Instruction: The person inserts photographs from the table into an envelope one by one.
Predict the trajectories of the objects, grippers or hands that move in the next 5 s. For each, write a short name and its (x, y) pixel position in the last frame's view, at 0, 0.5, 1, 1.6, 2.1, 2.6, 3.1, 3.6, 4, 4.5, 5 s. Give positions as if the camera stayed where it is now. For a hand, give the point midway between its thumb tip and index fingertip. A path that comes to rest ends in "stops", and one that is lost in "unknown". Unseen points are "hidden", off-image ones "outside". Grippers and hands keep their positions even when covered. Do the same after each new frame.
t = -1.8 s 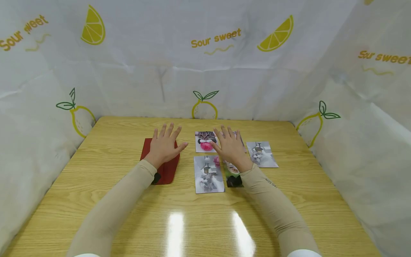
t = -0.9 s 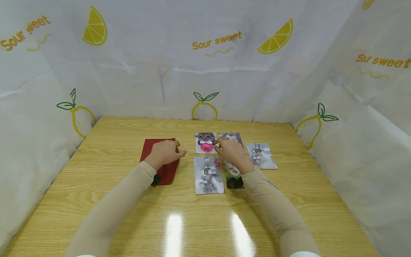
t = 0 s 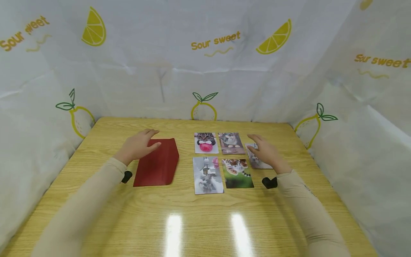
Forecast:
red envelope: (157, 163) (157, 163) (157, 162) (156, 162) (162, 163) (168, 163) (173, 163) (177, 163) (177, 163) hidden hidden
left hand: (163, 139) (159, 152) (160, 160) (161, 161) unknown
right hand: (252, 142) (263, 153) (264, 156) (264, 157) (263, 157) (263, 157) (263, 158) (263, 157) (264, 158) (268, 141) (273, 143)

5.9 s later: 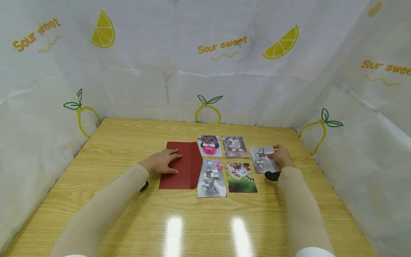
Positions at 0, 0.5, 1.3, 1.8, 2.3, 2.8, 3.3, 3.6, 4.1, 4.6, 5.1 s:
gray and white kitten photo: (265, 159) (268, 149) (225, 148) (208, 161) (203, 167) (201, 169) (201, 170) (200, 168) (199, 168) stops
right hand: (276, 152) (281, 135) (240, 134) (222, 148) (216, 154) (215, 156) (215, 157) (214, 156) (212, 156) (210, 156) (207, 156)

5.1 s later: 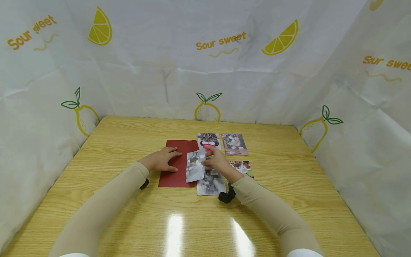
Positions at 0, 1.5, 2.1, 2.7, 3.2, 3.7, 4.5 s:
right hand: (207, 155) (205, 157) (201, 158) (201, 156) (199, 156) stops

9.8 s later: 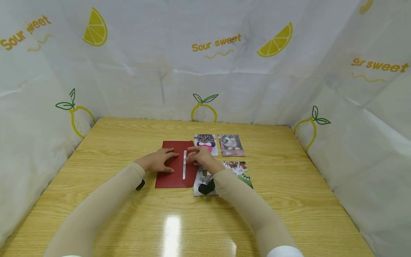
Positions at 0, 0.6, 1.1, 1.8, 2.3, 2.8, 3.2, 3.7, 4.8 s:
tiger photo with green background: (239, 171) (239, 171) (239, 171) (237, 176) (237, 175) (240, 157) (222, 147) (204, 159) (197, 169)
right hand: (191, 154) (228, 138) (254, 152) (248, 166) (249, 167) (257, 147) (240, 140) (220, 152) (210, 158)

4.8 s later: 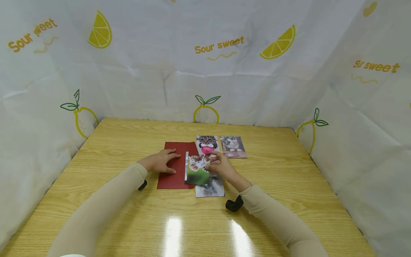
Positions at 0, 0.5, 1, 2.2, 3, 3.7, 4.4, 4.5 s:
tiger photo with green background: (198, 171) (197, 169) (194, 169) (192, 169) stops
right hand: (212, 159) (210, 158) (205, 158) (201, 157) (199, 159) (197, 160) stops

